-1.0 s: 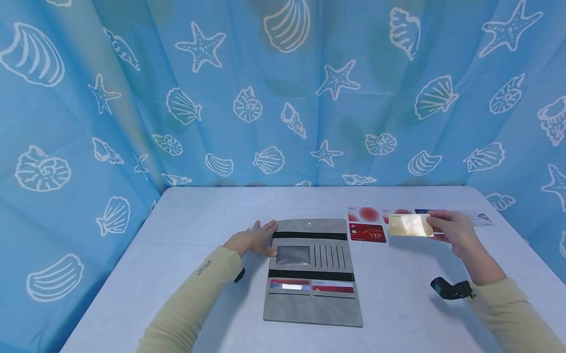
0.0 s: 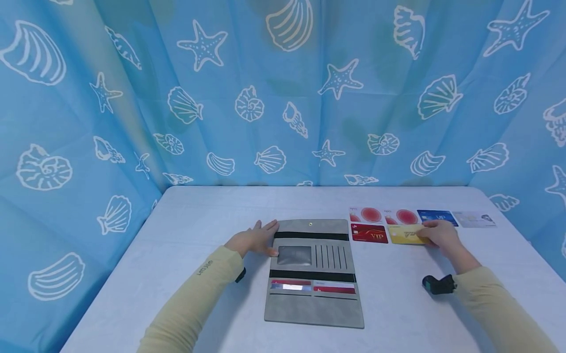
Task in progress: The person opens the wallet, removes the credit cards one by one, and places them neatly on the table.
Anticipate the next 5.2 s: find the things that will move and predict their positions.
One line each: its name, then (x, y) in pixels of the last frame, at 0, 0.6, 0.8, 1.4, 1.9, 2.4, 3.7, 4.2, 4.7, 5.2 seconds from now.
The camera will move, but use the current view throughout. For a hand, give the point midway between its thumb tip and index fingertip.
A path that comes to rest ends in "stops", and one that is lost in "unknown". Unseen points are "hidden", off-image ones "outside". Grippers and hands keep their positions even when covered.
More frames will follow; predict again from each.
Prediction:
right hand: (419, 228) (417, 232) (416, 232) (416, 232) (413, 227) (388, 242) (351, 284) stops

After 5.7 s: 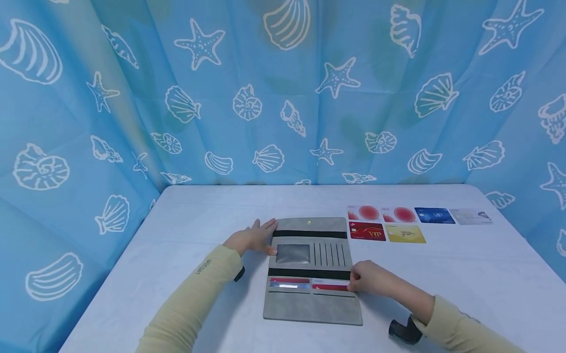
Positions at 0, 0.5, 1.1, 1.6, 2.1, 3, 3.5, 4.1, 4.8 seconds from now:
red VIP card: (333, 287) (332, 287) (333, 281) (333, 276) (334, 277) (346, 256) (362, 240) (391, 227) (421, 220)
right hand: (350, 283) (351, 284) (350, 272) (347, 261) (348, 271) (361, 247) (379, 229) (410, 218) (438, 212)

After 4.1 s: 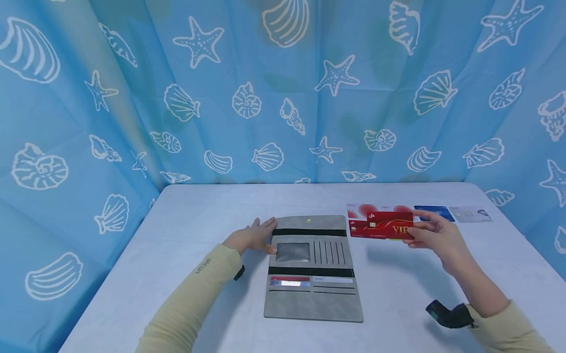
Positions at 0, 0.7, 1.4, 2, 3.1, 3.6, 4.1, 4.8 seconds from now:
red VIP card: (391, 226) (420, 218) (438, 221) hidden (440, 232) stops
right hand: (410, 216) (438, 209) (456, 212) unknown

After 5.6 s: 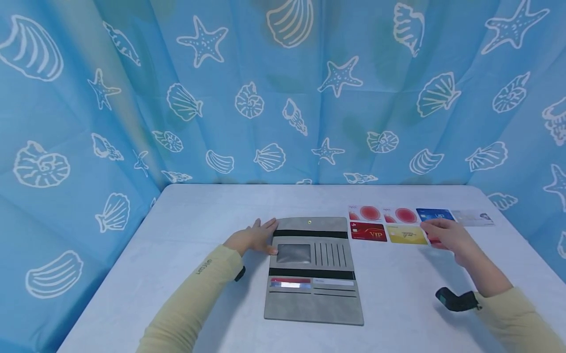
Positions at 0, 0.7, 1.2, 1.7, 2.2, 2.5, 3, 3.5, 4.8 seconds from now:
right hand: (419, 222) (377, 243) (358, 265) (348, 273) (345, 277) (345, 278) (345, 279) (344, 281) (343, 263)

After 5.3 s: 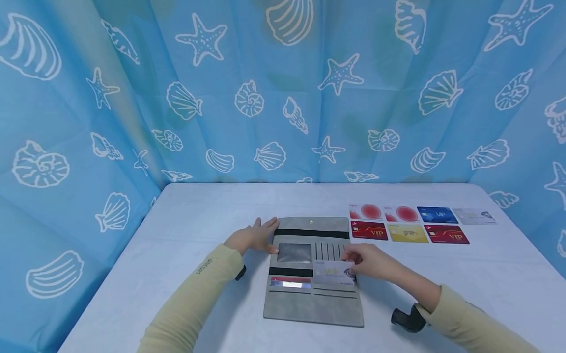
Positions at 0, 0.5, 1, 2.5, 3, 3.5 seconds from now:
silver-white VIP card: (334, 273) (335, 273) (338, 271) (411, 233) (444, 221) (464, 223)
right hand: (347, 263) (352, 271) (355, 267) (426, 230) (458, 220) (480, 218)

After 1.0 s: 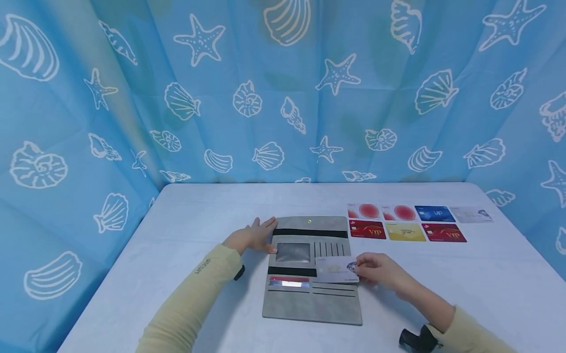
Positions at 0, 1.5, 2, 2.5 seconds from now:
silver-white VIP card: (337, 270) (408, 231) (441, 219) (461, 221)
right hand: (354, 266) (424, 229) (455, 218) (476, 216)

